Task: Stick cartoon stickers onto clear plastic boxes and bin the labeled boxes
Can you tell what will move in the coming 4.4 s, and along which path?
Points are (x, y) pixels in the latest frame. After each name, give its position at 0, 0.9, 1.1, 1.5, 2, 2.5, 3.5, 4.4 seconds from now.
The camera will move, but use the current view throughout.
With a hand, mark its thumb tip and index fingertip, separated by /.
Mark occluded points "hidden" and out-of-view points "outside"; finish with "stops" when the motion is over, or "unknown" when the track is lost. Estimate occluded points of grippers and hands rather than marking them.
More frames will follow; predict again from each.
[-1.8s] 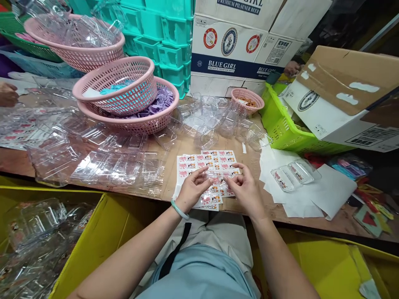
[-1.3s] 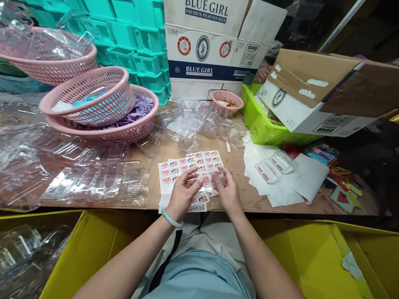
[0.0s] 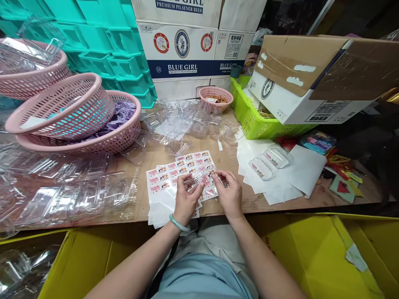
left hand: (203, 183)/(192, 178) (197, 178)/(191, 175) (198, 179)/(192, 175) (198, 179)/(192, 175) (202, 184)/(192, 177) (203, 188)/(192, 179) (205, 189)/(193, 179) (203, 185)/(192, 178)
right hand: (215, 176)/(215, 173) (216, 179)/(211, 165) (217, 179)/(212, 167) (215, 174)/(212, 166) (214, 177)/(217, 178) (214, 176)/(216, 178) (214, 174)/(216, 175) (214, 175)/(215, 174)

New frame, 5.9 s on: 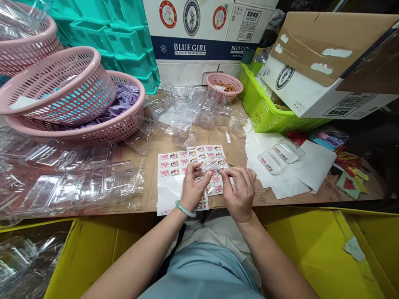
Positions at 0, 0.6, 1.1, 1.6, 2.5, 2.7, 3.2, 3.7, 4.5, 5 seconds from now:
clear plastic box: (213, 167) (212, 167) (212, 166) (213, 165) (212, 165) (211, 165) (262, 140) (273, 139) stops
partly used cartoon sticker sheet: (175, 182) (175, 182) (175, 182) (175, 182) (175, 182) (175, 182) (175, 182) (175, 182) (181, 184) (181, 187)
right hand: (224, 172)/(225, 175) (226, 162)/(226, 166) (226, 162)/(226, 167) (231, 166)/(230, 171) (212, 166)/(222, 156) (224, 160)/(219, 159) (262, 149)/(266, 134) (240, 138)/(239, 139) (174, 217)/(168, 199) (172, 185)/(166, 183)

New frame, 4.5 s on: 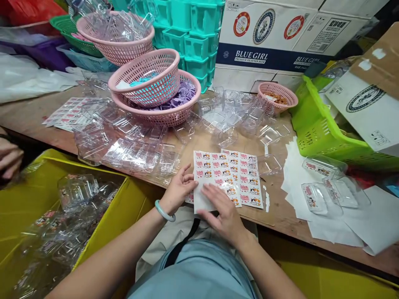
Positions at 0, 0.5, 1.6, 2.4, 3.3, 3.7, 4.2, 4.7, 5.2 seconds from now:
clear plastic box: (269, 165) (269, 165) (269, 165) (239, 177) (229, 178) (229, 178) (228, 178) (234, 176) (299, 168)
partly used cartoon sticker sheet: (215, 179) (215, 181) (207, 180) stops
cartoon sticker: hidden (206, 169) (242, 173) (264, 167) (233, 178) (232, 179) (230, 179) (233, 177) (259, 174)
left hand: (201, 181)/(191, 164) (205, 180)/(202, 157) (246, 171)/(245, 173) (239, 165)/(239, 160) (222, 181)/(225, 165) (220, 180)/(224, 165) (227, 179)/(224, 168) (232, 181)/(228, 169) (235, 194)/(240, 183)
right hand: (203, 205)/(202, 188) (208, 177)/(202, 173) (255, 181)/(249, 175) (266, 178)/(285, 174) (244, 183)/(245, 190) (239, 183)/(242, 189) (236, 180)/(242, 190) (242, 180)/(247, 170) (289, 168)/(297, 159)

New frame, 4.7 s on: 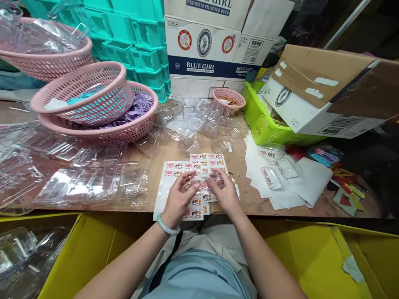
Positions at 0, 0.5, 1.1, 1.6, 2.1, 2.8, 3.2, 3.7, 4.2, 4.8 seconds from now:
clear plastic box: (203, 178) (255, 156) (250, 159) stops
clear plastic box: (221, 145) (221, 145) (221, 145) (221, 145) (221, 145) (221, 145) (223, 141) (204, 175) (196, 182) (195, 181)
partly used cartoon sticker sheet: (176, 190) (176, 190) (182, 203) (189, 209) (190, 209) (203, 198) (208, 193) (195, 200) stops
cartoon sticker: (203, 179) (225, 170) (248, 161) stops
cartoon sticker: hidden hidden hidden (181, 180) (182, 181) (202, 172) (212, 168) (224, 162) (199, 183) (194, 183)
left hand: (199, 184)/(195, 173) (204, 195)/(208, 183) (173, 185)/(170, 184) (180, 189)/(179, 183) (181, 188)/(183, 184) (203, 171)/(205, 174) (210, 192)/(211, 183) (197, 163)/(202, 159) (189, 178)/(191, 171) (187, 179)/(190, 171)
right hand: (208, 180)/(213, 169) (246, 159)/(250, 150) (181, 195)/(178, 178) (182, 181)/(178, 181) (182, 182)/(179, 181) (207, 178)/(209, 165) (229, 138)/(233, 126) (224, 169)/(237, 158) (204, 181)/(205, 185) (195, 181)/(197, 187)

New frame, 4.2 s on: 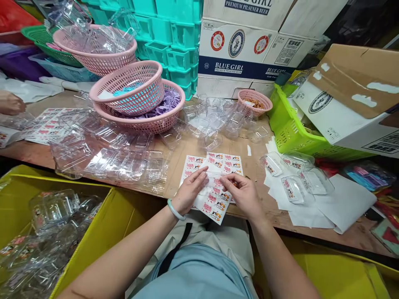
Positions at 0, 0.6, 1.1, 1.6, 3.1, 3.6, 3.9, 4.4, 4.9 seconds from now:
clear plastic box: (213, 179) (211, 178) (212, 177) (221, 180) (268, 164) stops
partly used cartoon sticker sheet: (211, 198) (211, 198) (211, 198) (211, 198) (211, 198) (213, 185) (212, 181) (199, 201) (200, 193)
cartoon sticker: (216, 179) (213, 179) (212, 178) (221, 182) (266, 166) stops
cartoon sticker: hidden hidden hidden hidden hidden hidden hidden (200, 165) (232, 149)
left hand: (208, 174)/(209, 168) (206, 174)/(208, 168) (211, 179)/(209, 168) (217, 178)/(216, 166) (202, 144)/(200, 139) (213, 166)/(206, 156) (210, 161)/(208, 161) (199, 175)/(200, 178) (197, 166)/(196, 155)
right hand: (222, 178)/(222, 183) (213, 176)/(215, 183) (214, 177)/(214, 183) (231, 181)/(232, 171) (217, 161)/(219, 148) (262, 172)/(255, 161) (243, 173)/(241, 159) (201, 169)/(196, 166) (228, 155)/(226, 146)

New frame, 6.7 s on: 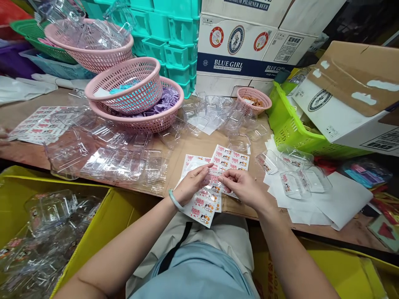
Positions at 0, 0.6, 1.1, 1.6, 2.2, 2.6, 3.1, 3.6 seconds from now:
clear plastic box: (214, 176) (214, 177) (227, 182) (284, 185) (279, 187) stops
partly used cartoon sticker sheet: (199, 197) (199, 197) (199, 197) (199, 192) (205, 196) (209, 205) (206, 192) (208, 194)
cartoon sticker: (216, 177) (214, 177) (226, 184) (277, 193) stops
cartoon sticker: hidden hidden hidden hidden (208, 167) (214, 171) (258, 167) (227, 165)
left hand: (211, 168)/(215, 164) (214, 175)/(215, 164) (225, 183)/(226, 170) (198, 168)/(195, 161) (202, 174)/(205, 168) (205, 174)/(210, 172) (197, 165)/(196, 158) (228, 166)/(227, 167)
right hand: (218, 177)/(225, 186) (216, 176)/(223, 185) (235, 184)/(235, 174) (266, 188)/(281, 180) (221, 171)/(216, 163) (209, 177)/(211, 165) (262, 165)/(257, 158) (227, 171)/(229, 165)

